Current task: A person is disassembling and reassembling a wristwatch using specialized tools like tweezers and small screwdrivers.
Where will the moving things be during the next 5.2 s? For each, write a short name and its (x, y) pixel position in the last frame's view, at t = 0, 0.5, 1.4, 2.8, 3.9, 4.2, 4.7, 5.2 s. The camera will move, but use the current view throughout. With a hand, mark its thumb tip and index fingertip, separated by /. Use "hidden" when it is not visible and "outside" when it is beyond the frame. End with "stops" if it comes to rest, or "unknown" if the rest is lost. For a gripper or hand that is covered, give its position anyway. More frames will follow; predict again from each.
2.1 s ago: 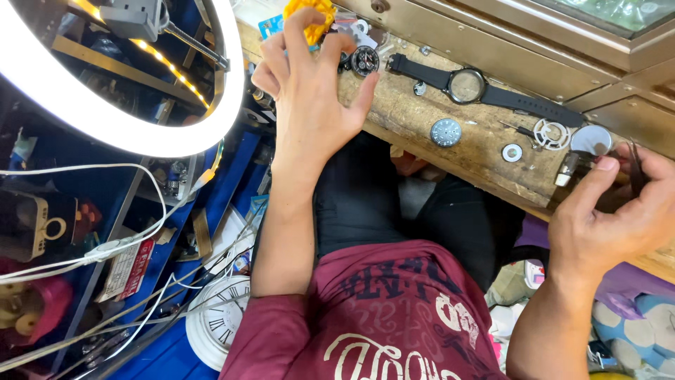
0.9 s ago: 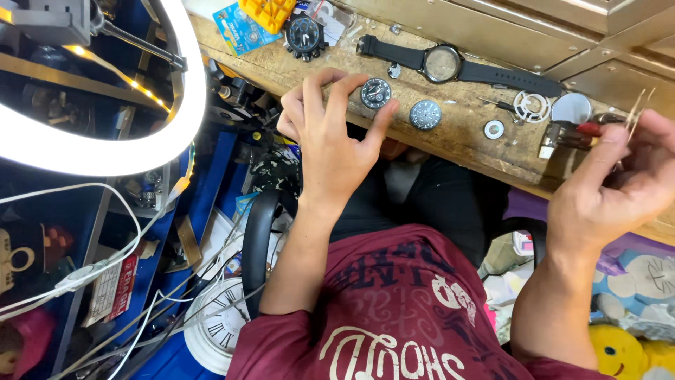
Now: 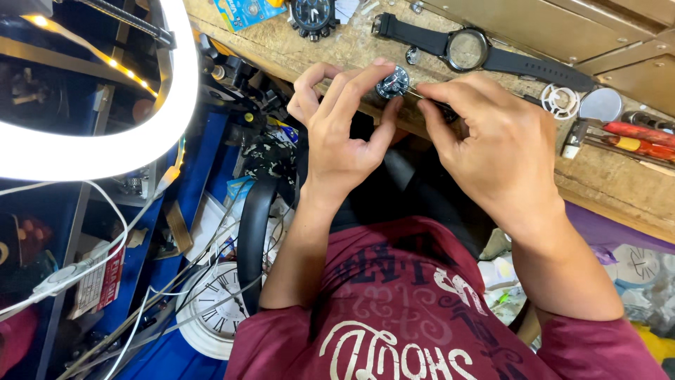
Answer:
metal tweezers: (427, 100) (425, 99) (425, 96) (425, 94) (447, 90) (518, 116) (526, 131) (583, 141)
left hand: (392, 95)/(392, 72) (391, 94)/(392, 80) (393, 94)/(397, 81) (395, 91)/(397, 82) (408, 95)/(421, 78) (461, 121)/(483, 100) (483, 121)/(491, 110) (479, 103)/(483, 109)
right hand: (427, 96)/(420, 87) (426, 93)/(418, 87) (427, 93)/(418, 87) (427, 94)/(420, 86) (453, 92)/(444, 85) (523, 114)/(514, 107) (522, 127)/(519, 121) (567, 136)/(564, 124)

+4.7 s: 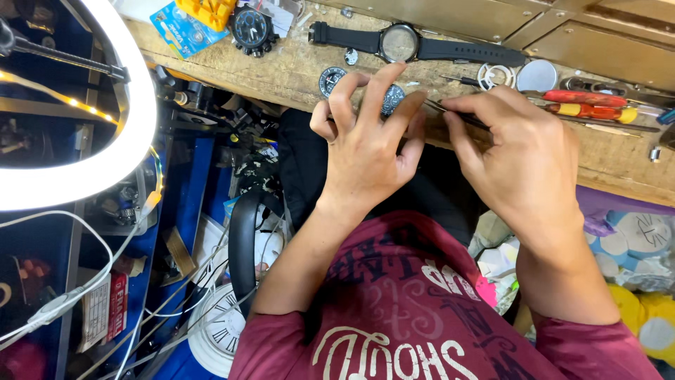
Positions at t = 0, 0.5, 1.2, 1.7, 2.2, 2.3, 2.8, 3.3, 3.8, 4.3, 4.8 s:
black chronograph watch dial: (333, 81) (333, 81) (333, 81) (334, 82) (322, 78) (320, 78) (294, 52) stops
metal tweezers: (456, 113) (510, 115) (507, 113) (547, 107) (544, 103) (545, 103) (537, 101) (534, 100) (542, 105) (519, 112) (504, 112)
left hand: (416, 110)/(421, 98) (411, 94)/(413, 99) (401, 89)/(398, 88) (348, 98)/(327, 76) (332, 98)/(317, 67) (327, 97)/(315, 66) (299, 79)/(281, 34) (418, 123)/(371, 87) (405, 118)/(386, 94) (398, 117)/(384, 79) (397, 115)/(383, 90)
right hand: (451, 111)/(448, 105) (495, 113)/(490, 102) (495, 108)/(497, 99) (538, 92)/(546, 84) (535, 91)/(545, 84) (534, 92)/(544, 85) (530, 92)/(538, 85) (526, 93)/(537, 86) (528, 95)/(537, 85) (496, 107)/(507, 98) (469, 113)/(487, 99)

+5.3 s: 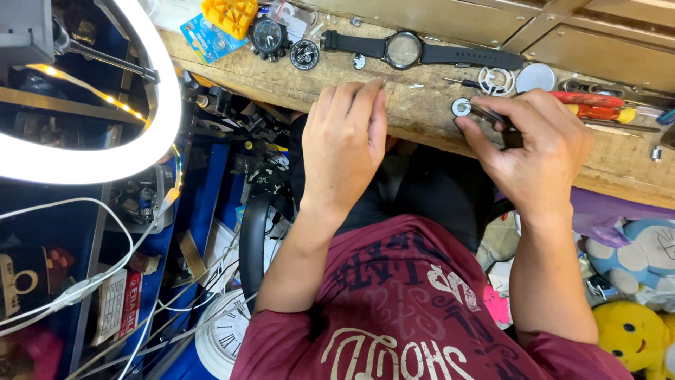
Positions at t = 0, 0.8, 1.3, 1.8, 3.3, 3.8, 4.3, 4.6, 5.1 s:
blue watch dial with brass back: (392, 93) (391, 86) (393, 85) (441, 67) stops
metal tweezers: (491, 113) (487, 112) (492, 101) (513, 74) (497, 70) (495, 71) (493, 71) (494, 70) (492, 77)
small round watch movement: (461, 107) (461, 105) (464, 85) (467, 64) (456, 72) (455, 73) (455, 73) (453, 73) (450, 70)
left hand: (381, 95)/(379, 83) (390, 96)/(389, 92) (394, 97)/(390, 92) (435, 74)/(441, 66) (432, 76)/(446, 67) (432, 76)/(446, 68) (443, 84)/(447, 71) stops
right hand: (459, 113)/(474, 103) (459, 108)/(469, 99) (482, 92)/(482, 93) (482, 60)/(481, 66) (476, 61)/(477, 66) (475, 63)/(476, 69) (472, 63)/(475, 71) (470, 64)/(476, 66) (456, 81)/(478, 66)

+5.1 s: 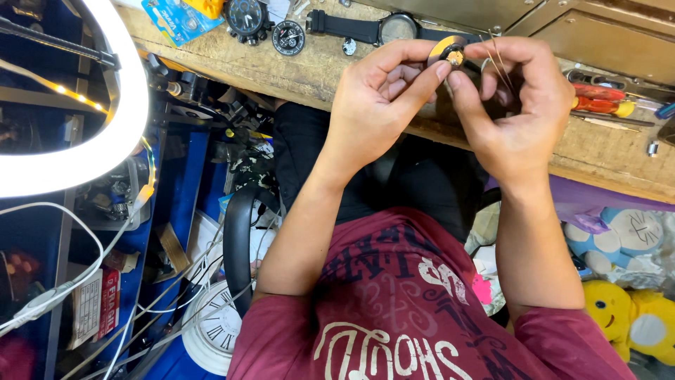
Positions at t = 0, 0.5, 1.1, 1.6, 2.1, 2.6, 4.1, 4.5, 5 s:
metal tweezers: (499, 66) (495, 67) (490, 71) (495, 68) (497, 68) (491, 78) stops
right hand: (458, 70)/(484, 54) (455, 65)/(470, 49) (456, 63)/(463, 46) (464, 64)/(478, 58) (466, 63)/(484, 64) (465, 63)/(483, 52) stops

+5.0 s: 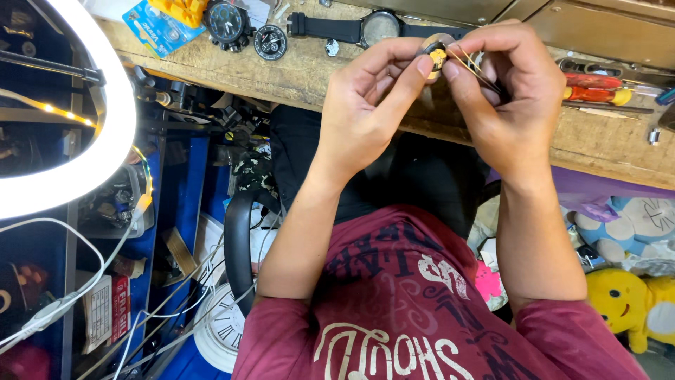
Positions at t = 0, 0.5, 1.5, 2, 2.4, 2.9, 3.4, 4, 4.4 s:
metal tweezers: (476, 70) (478, 71) (485, 74) (486, 73) (488, 75) (483, 69) (489, 80) (480, 71) (473, 83)
left hand: (426, 67)/(437, 54) (431, 73)/(438, 59) (436, 72)/(445, 56) (438, 72)/(447, 55) (437, 76)/(446, 57) (426, 83)/(442, 56) (426, 81)/(440, 59) (429, 76)/(446, 56) (427, 82)/(440, 55)
right hand: (449, 59)/(462, 53) (445, 59)/(466, 51) (454, 58)/(472, 51) (456, 56)/(472, 52) (459, 56)/(474, 53) (462, 62)/(471, 47) (451, 64)/(491, 39) (446, 61)/(465, 43) (441, 68)/(461, 44)

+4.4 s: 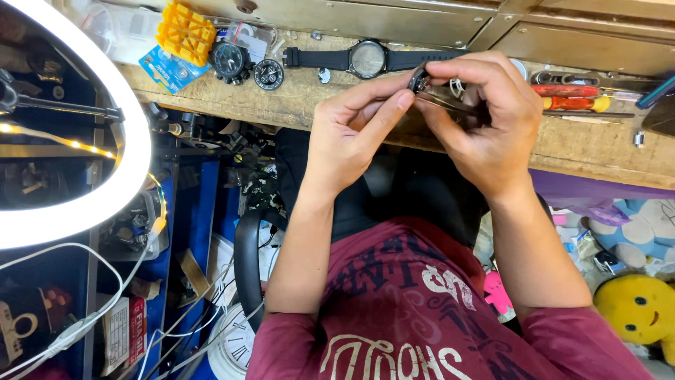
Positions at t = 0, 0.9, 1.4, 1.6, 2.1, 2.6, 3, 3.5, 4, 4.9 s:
blue watch dial with brass back: (419, 78) (421, 98) (419, 102) (418, 105) (416, 99) (398, 98) (400, 91) (400, 98) (401, 95) (398, 92)
metal tweezers: (448, 102) (445, 111) (440, 109) (439, 101) (452, 96) (457, 80) (439, 84) (440, 75) stops
small round watch movement: (423, 81) (424, 100) (422, 104) (421, 107) (427, 100) (425, 89) (408, 91) (408, 105) (409, 101) (403, 93)
left hand: (406, 104)/(416, 79) (414, 123)/(423, 77) (411, 127)/(422, 84) (411, 127)/(422, 85) (408, 121)/(414, 77) (403, 119)/(389, 92) (400, 112)/(392, 93) (404, 123)/(390, 87) (405, 121)/(388, 85) (405, 118)/(390, 80)
right hand: (419, 90)/(433, 69) (421, 109)/(433, 86) (422, 118)/(432, 89) (421, 120)/(433, 92) (429, 108)/(441, 84) (431, 98)/(440, 73) (408, 100)/(422, 81) (415, 96)/(421, 102) (423, 92)/(426, 98) (417, 85)/(421, 93)

